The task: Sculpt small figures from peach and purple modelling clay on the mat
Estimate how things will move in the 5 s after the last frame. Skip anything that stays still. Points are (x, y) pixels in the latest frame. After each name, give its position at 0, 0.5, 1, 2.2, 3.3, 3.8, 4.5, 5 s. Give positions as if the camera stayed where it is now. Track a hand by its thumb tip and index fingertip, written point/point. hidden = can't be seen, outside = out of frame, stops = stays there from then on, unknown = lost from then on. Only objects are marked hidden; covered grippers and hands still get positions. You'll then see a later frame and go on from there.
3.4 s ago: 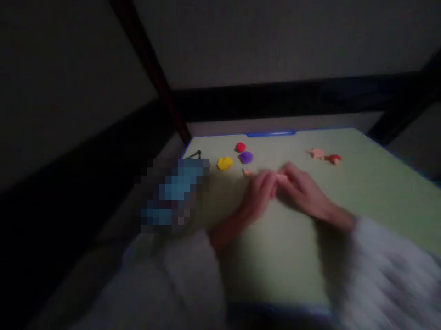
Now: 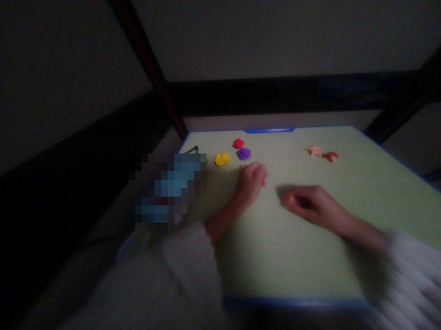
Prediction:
peach clay roll: (290, 199) (292, 194) (293, 194) hidden hidden (301, 225) (290, 182) (284, 188)
right hand: (287, 204)/(293, 211) (286, 202)/(287, 204) (287, 196)/(289, 199) (261, 200)/(257, 171) (267, 202)/(266, 172) (316, 222)/(303, 202) (285, 189)/(290, 185) (282, 196)/(282, 192)

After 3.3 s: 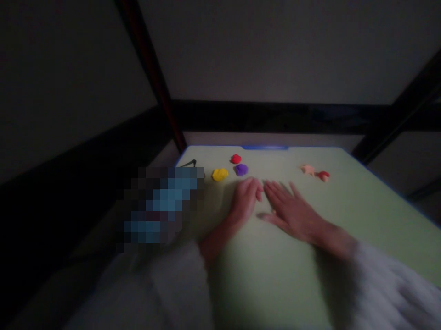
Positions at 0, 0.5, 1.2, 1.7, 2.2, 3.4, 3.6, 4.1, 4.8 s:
peach clay roll: hidden (297, 247) (286, 201) (280, 207) (282, 205) hidden hidden (284, 216) hidden
left hand: (256, 187)/(259, 194) (258, 184)/(259, 193) (258, 182)/(260, 192) (259, 183)/(261, 194) (263, 188)/(265, 196) (255, 188)/(258, 188) (255, 189)/(258, 188) (256, 188)/(259, 188) (278, 206)/(276, 184)
right hand: (263, 221)/(263, 189) (312, 244)/(299, 222) (281, 208)/(286, 204) (278, 215)/(278, 211) (279, 211)/(278, 208) (260, 197)/(266, 176) (264, 223)/(265, 191) (280, 275)/(277, 223) (277, 206)/(274, 178)

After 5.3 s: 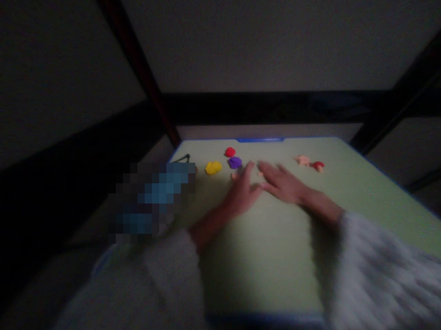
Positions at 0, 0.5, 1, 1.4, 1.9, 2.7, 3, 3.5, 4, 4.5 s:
peach clay roll: hidden (270, 190) (271, 206) (278, 213) (285, 189) (279, 197) (278, 193) (269, 205) (267, 201) (266, 198)
left hand: (262, 186)/(254, 163) (262, 184)/(255, 163) (262, 183)/(256, 164) (261, 185)/(256, 165) (260, 184)/(256, 164) (259, 184)/(257, 164) (258, 184)/(256, 165) (255, 187)/(256, 168) (276, 234)/(274, 201) (268, 221)/(269, 194)
right hand: (260, 187)/(258, 167) (278, 212)/(275, 179) (281, 249)/(271, 206) (284, 221)/(279, 212) (281, 192)/(284, 186) (275, 201)/(277, 200) (277, 195)/(280, 194) (280, 206)/(270, 190) (284, 230)/(269, 198) (278, 223)/(264, 192)

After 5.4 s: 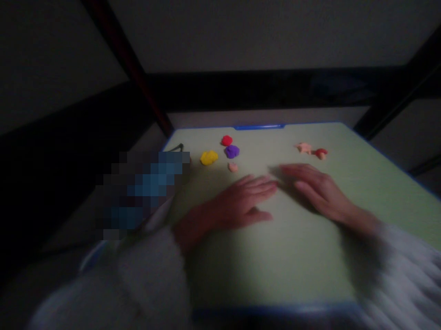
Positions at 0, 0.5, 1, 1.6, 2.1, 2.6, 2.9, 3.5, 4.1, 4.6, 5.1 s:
peach clay roll: hidden hidden (273, 199) (271, 191) (271, 194) (270, 194) (274, 193) (269, 186) hidden hidden (273, 179)
left hand: (272, 220)/(279, 190) (272, 234)/(280, 190) (273, 250)/(279, 187) (274, 226)/(273, 170) (274, 221)/(274, 171) (266, 229)/(270, 170) (267, 229)/(272, 174) (263, 201)/(261, 160) (256, 183)/(251, 154) stops
right hand: (295, 186)/(281, 173) (293, 186)/(280, 171) (291, 187)/(278, 171) (288, 188)/(276, 171) (288, 188)/(276, 171) (289, 188)/(276, 173) (285, 213)/(269, 188) (284, 221)/(270, 185) (276, 242)/(260, 191) (276, 228)/(262, 186) (271, 184)/(280, 183)

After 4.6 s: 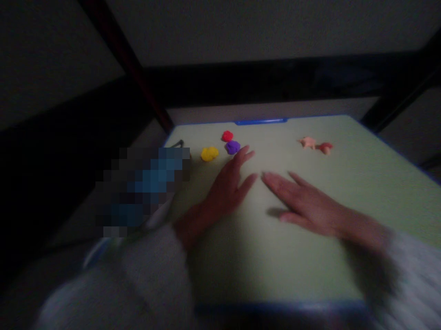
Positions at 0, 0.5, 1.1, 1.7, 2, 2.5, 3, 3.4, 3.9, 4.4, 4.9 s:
peach clay roll: hidden (275, 175) (290, 164) (275, 182) (275, 188) (274, 188) (277, 179) (279, 183) (272, 181) (270, 184) (272, 186)
left hand: (257, 178)/(253, 149) (257, 177)/(254, 150) (256, 175)/(255, 151) (257, 176)/(257, 154) (257, 177)/(258, 154) (257, 178)/(258, 154) (267, 193)/(273, 164) (272, 194)/(271, 185) (265, 185)/(265, 188) (270, 187)/(266, 193) (268, 185)/(258, 202)
right hand: (278, 225)/(264, 182) (273, 180)/(282, 179) (298, 165)/(276, 161) (273, 189)/(276, 186) (272, 194)/(274, 194) (272, 195)/(274, 196) (274, 188)/(274, 178) (273, 188)/(275, 185) (273, 184)/(275, 183) (272, 186)/(273, 182) (270, 192)/(270, 188)

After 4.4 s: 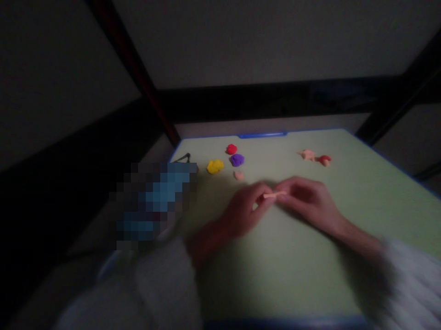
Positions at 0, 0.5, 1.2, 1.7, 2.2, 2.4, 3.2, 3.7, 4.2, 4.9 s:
peach clay roll: (274, 195) (277, 197) (276, 200) (275, 195) (284, 189) (285, 194) (281, 196) (283, 194) (275, 199) (262, 196)
left hand: (274, 199)/(270, 204) (272, 197)/(263, 213) (274, 198)/(268, 214) (276, 198)/(273, 200) (267, 190)/(268, 191) (266, 190)/(268, 190) (265, 192)/(268, 190) (276, 203)/(278, 197) (272, 203)/(271, 202) (252, 179)/(254, 183)
right hand: (276, 197)/(277, 194) (275, 203)/(275, 200) (278, 198)/(287, 215) (277, 199)/(276, 198) (277, 195)/(281, 200) (280, 199)/(282, 202) (279, 202)/(284, 206) (275, 202)/(275, 200) (280, 191)/(279, 190) (270, 221)/(256, 191)

